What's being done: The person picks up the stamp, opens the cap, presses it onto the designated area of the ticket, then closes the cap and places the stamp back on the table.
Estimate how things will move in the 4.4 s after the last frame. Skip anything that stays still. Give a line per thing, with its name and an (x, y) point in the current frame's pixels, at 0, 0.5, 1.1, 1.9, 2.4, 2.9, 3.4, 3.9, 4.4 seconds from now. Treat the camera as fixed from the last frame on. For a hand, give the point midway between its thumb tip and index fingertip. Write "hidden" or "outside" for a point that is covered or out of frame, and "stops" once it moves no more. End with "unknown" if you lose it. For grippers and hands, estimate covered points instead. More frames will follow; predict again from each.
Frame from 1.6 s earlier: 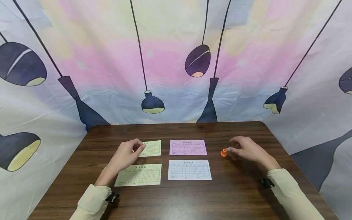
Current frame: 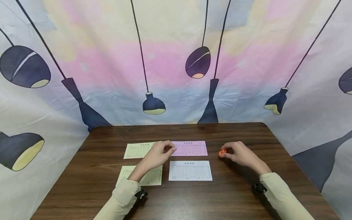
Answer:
small orange stamp: (222, 153) (216, 150) (204, 148) (197, 147) (196, 147) (196, 146) (196, 147) stops
left hand: (171, 150) (177, 149) (185, 147) (189, 147) stops
right hand: (217, 154) (211, 152) (199, 149) (192, 150) stops

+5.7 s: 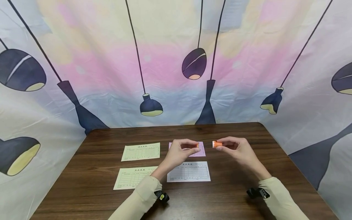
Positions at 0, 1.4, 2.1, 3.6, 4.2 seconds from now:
small orange stamp: (217, 144) (241, 141) (243, 140) (240, 141) (237, 141)
small round stamp cap: (198, 145) (217, 157) hidden hidden (216, 156)
left hand: (196, 148) (214, 159) (214, 160) (216, 156) (201, 154)
right hand: (213, 147) (238, 143) (240, 142) (237, 143) (234, 143)

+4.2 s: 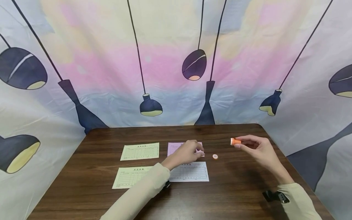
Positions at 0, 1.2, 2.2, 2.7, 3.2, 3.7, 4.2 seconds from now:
small orange stamp: (235, 142) (217, 139) (210, 141) (206, 141) (199, 141) (191, 139) (182, 140)
left hand: (200, 154) (165, 151) (134, 151) (128, 155) (126, 154) unknown
right hand: (233, 144) (214, 141) (206, 141) (202, 141) (194, 141) (186, 140) (176, 140)

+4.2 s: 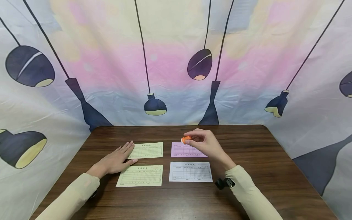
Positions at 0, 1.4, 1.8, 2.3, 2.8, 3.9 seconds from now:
small orange stamp: (186, 140) (167, 137) (161, 138) (157, 143) (157, 146) (157, 149)
right hand: (180, 140) (159, 135) (153, 138) (149, 144) (150, 147) (150, 151)

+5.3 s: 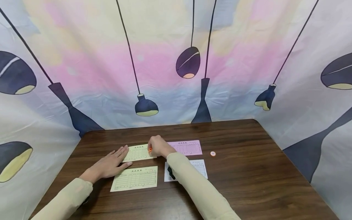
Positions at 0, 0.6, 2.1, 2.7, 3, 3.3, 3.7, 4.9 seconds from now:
small orange stamp: (151, 150) (150, 150) (154, 148) (165, 148) (170, 148) (175, 148) (186, 146) (196, 142)
left hand: (125, 156) (125, 156) (125, 155) (125, 155) (125, 156) (124, 155) (125, 153) (157, 145)
right hand: (146, 155) (147, 155) (146, 151) (156, 150) (161, 150) (168, 150) (177, 148) (189, 143)

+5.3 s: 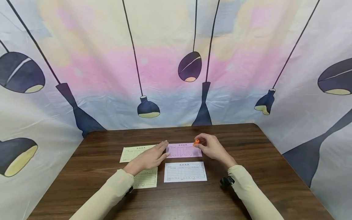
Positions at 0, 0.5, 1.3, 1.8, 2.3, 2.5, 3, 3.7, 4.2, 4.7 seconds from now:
small orange stamp: (196, 142) (196, 144) (196, 147) (196, 147) stops
left hand: (164, 149) (168, 152) (171, 153) (171, 153) unknown
right hand: (190, 144) (191, 145) (191, 148) (191, 149) (191, 149) (192, 149) (192, 152) stops

